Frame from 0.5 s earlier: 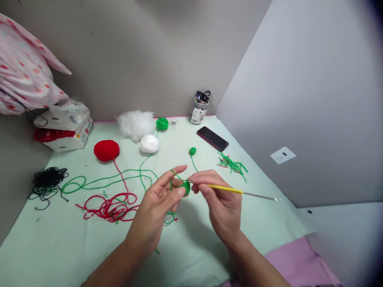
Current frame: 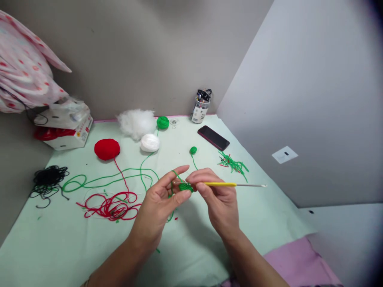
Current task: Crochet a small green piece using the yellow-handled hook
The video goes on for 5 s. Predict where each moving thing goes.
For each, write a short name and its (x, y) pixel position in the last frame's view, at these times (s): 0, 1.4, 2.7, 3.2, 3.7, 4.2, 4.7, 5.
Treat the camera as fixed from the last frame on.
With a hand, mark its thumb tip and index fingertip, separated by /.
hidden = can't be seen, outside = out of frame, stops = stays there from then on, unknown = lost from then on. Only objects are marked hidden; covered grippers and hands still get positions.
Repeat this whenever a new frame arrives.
yellow-handled crochet hook: (224, 184) (240, 184) (237, 188) (203, 231) (225, 183) (233, 177) (227, 207) (226, 188)
left hand: (192, 186)/(186, 166) (187, 183)/(187, 175) (189, 185)/(187, 176) (190, 186)/(187, 168) stops
right hand: (200, 181)/(192, 183) (215, 181)/(204, 183) (208, 184)/(198, 187) (191, 196)/(181, 192) (201, 181)/(193, 182) (212, 179)/(201, 183) (203, 191)/(190, 188) (199, 182)/(190, 184)

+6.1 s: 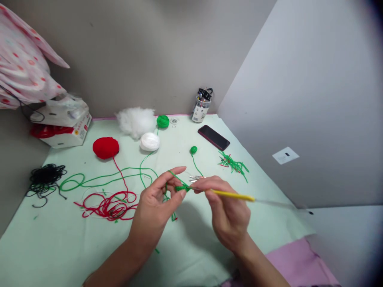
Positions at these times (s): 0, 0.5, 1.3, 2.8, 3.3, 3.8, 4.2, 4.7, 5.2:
yellow-handled crochet hook: (238, 196) (232, 186) (227, 173) (226, 183) (236, 191) (229, 188) (238, 185) (229, 176) (224, 177)
right hand: (207, 190)/(194, 189) (206, 184)/(196, 186) (210, 175)/(202, 180) (204, 181)/(195, 183) (206, 189)/(194, 188) (206, 185)/(195, 187) (209, 183)/(199, 184) (212, 177)/(204, 181) (210, 177)/(200, 181)

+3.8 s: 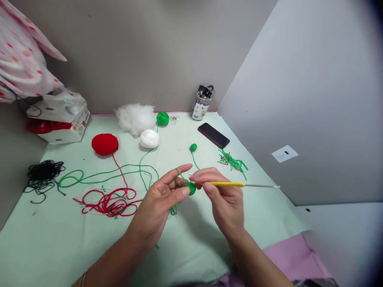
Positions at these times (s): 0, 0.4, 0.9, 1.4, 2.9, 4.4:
yellow-handled crochet hook: (230, 184) (239, 182) (230, 173) (225, 174) (222, 181) (231, 177)
small green crochet piece: (190, 188) (184, 183) (184, 187) (191, 186) (190, 188) (188, 187)
right hand: (207, 182)/(196, 183) (210, 179)/(199, 180) (213, 173)/(205, 177) (211, 173)/(201, 177) (204, 178)/(195, 180) (210, 178)/(200, 181)

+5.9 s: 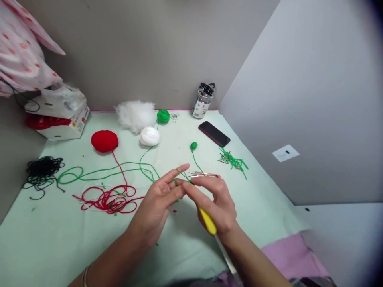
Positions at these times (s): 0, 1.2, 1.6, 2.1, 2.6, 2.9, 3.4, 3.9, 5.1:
yellow-handled crochet hook: (208, 223) (225, 168) (203, 226) (228, 191) (222, 176) (226, 167) (229, 209) (227, 174) (223, 188)
right hand: (199, 193)/(186, 188) (212, 171)/(201, 178) (194, 195)/(182, 189) (197, 184)/(186, 181) (205, 174)/(195, 178) (212, 169)/(202, 176) (200, 192)/(186, 189) (206, 174)/(197, 176) (191, 183)/(180, 181)

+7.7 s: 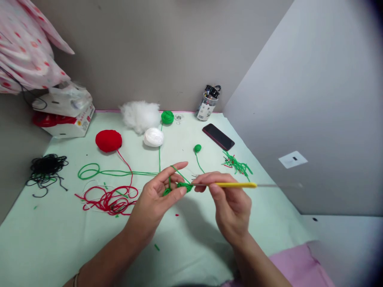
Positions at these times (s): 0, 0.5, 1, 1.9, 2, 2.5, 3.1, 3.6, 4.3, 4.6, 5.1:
yellow-handled crochet hook: (241, 185) (239, 180) (243, 177) (213, 227) (230, 220) (210, 227) (227, 176) (241, 189) (235, 180) (232, 179) (220, 233)
right hand: (209, 183)/(200, 184) (212, 180)/(203, 182) (214, 178)/(206, 179) (199, 195)/(186, 191) (205, 193)/(193, 189) (197, 192)/(186, 189) (209, 176)/(198, 179) (208, 186)/(196, 184) (210, 177)/(201, 179) (208, 178)/(199, 180) (198, 196)/(184, 193)

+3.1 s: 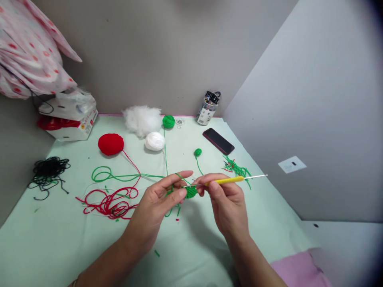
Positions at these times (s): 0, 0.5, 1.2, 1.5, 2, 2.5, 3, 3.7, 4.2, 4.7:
yellow-handled crochet hook: (228, 180) (242, 193) (237, 184) (233, 183) (222, 236) (233, 192) (228, 190) (230, 180) (227, 181) (242, 185)
left hand: (188, 186)/(191, 173) (189, 188)/(189, 174) (188, 185)/(187, 166) (191, 187)/(188, 166) (191, 189)/(186, 166) (192, 187)/(191, 170) (192, 188)/(191, 171) (193, 192)/(194, 174) stops
right hand: (210, 180)/(200, 183) (210, 189)/(199, 188) (212, 181)/(203, 182) (210, 182)/(201, 183) (200, 199)/(187, 197) (202, 187)/(194, 186) (205, 187)/(197, 187) (213, 181)/(204, 186) (212, 180)/(203, 185) (215, 185)/(204, 189)

